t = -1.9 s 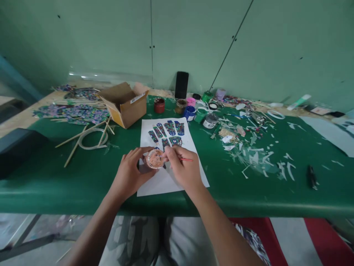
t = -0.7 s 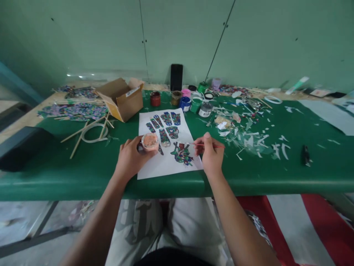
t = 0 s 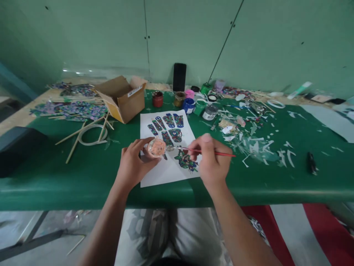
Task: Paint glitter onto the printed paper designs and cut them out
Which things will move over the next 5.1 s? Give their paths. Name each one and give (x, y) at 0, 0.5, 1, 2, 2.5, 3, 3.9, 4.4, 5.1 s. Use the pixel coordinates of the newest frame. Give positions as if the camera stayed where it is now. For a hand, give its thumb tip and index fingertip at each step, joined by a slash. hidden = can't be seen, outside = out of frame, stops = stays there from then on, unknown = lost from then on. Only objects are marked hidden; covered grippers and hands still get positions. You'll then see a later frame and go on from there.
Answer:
thin red paintbrush: (207, 152) (175, 144) (201, 142) (215, 162) (216, 162) (217, 162) (222, 162) (171, 137) (205, 135)
left hand: (156, 157)/(154, 140) (155, 158)/(154, 142) (154, 155)/(147, 139) (192, 190)/(197, 183) (193, 190)/(197, 183) (193, 191)/(197, 182) (193, 191)/(197, 183) (188, 196)/(194, 186) (188, 197)/(194, 185)
right hand: (204, 133)/(189, 149) (161, 133)/(163, 148) (200, 124)/(188, 143) (197, 151)/(202, 171) (198, 151)/(202, 170) (200, 150)/(204, 169) (206, 149)/(207, 167) (158, 125)/(159, 143) (193, 122)/(189, 145)

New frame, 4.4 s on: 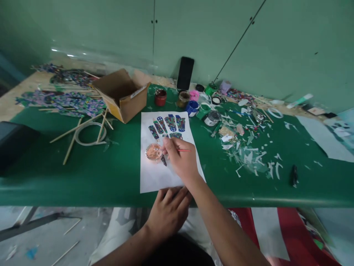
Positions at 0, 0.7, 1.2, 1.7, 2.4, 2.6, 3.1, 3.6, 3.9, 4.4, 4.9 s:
thin red paintbrush: (176, 150) (211, 155) (216, 174) (214, 174) (219, 167) (185, 153) (185, 151) (221, 171) (219, 170) stops
right hand: (164, 139)/(163, 153) (200, 140)/(193, 159) (203, 162)/(203, 178) (201, 162)/(202, 179) (206, 153)/(197, 166) (173, 141)/(171, 156) (179, 140)/(178, 155) (209, 158)/(209, 174) stops

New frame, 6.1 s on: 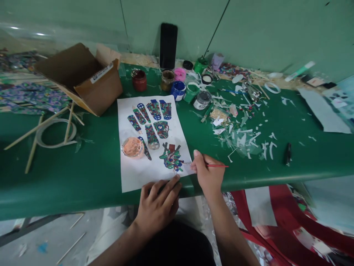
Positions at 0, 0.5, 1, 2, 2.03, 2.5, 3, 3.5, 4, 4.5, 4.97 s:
thin red paintbrush: (207, 165) (209, 167) (206, 168) (204, 168) (204, 168) (205, 167) (216, 165) (161, 142) (148, 141) (187, 147) (187, 148)
left hand: (176, 193)/(181, 185) (175, 193)/(180, 185) (176, 192)/(181, 185) (176, 192)/(181, 185) (176, 192)/(181, 185) (176, 192)/(181, 184) (175, 192)/(180, 185) (171, 198)/(178, 190) (170, 199)/(177, 191) (173, 197)/(178, 190) (174, 195)/(179, 190)
right hand: (194, 151)/(191, 166) (196, 152)/(192, 167) (192, 155)/(190, 169) (189, 155)/(194, 173) (189, 155)/(194, 173) (191, 154)/(194, 172) (199, 147)/(195, 164) (144, 127)/(150, 148) (129, 128)/(139, 147) (178, 135)/(178, 151) (176, 138)/(181, 155)

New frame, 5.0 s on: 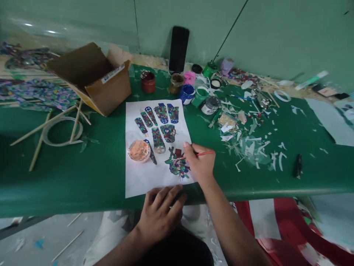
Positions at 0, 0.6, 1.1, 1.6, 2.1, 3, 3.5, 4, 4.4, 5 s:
thin red paintbrush: (196, 154) (196, 153) (214, 152) (156, 148) (176, 144) (205, 158) (205, 157) (205, 158) (206, 160) (214, 160)
right hand: (184, 143)/(189, 161) (185, 142)/(189, 160) (197, 134)/(194, 155) (136, 138)/(143, 156) (168, 127)/(164, 147) (192, 146)/(194, 163) (191, 146)/(195, 164) (191, 148)/(196, 166) (192, 148)/(197, 167) (200, 146)/(201, 164)

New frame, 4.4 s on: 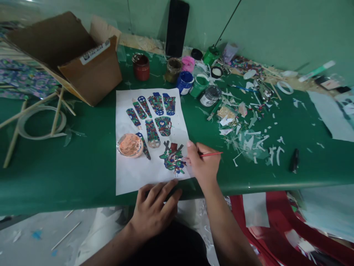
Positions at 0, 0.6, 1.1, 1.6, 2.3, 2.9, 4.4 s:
thin red paintbrush: (202, 155) (210, 156) (208, 152) (209, 151) (207, 152) (208, 152) (208, 176)
right hand: (187, 143)/(193, 162) (197, 140)/(197, 159) (194, 138)/(194, 155) (194, 138)/(194, 155) (195, 139)/(195, 156) (195, 139)/(195, 156) (198, 163)/(192, 179)

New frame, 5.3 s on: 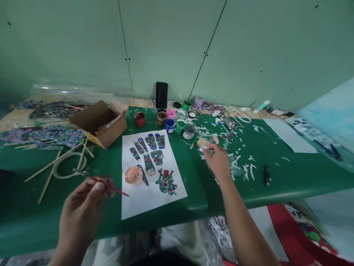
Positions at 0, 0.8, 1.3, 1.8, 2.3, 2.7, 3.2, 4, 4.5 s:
thin red paintbrush: (108, 187) (150, 210) (158, 200) (164, 199) stops
small white paper scrap: (203, 150) (176, 174) (173, 179) (180, 182) (175, 189) (177, 189) (180, 188) (179, 188) (170, 197)
left hand: (109, 181)/(104, 186) (153, 209)/(150, 215) (162, 204)/(158, 208) (165, 204)/(162, 208) stops
right hand: (204, 149)/(204, 149) (175, 177)/(174, 175) (173, 179)/(175, 180) (179, 181)/(184, 183) (177, 186)/(180, 189) (178, 187)/(182, 191) (178, 187)/(182, 191) (176, 187)/(180, 192) (172, 193)/(175, 197)

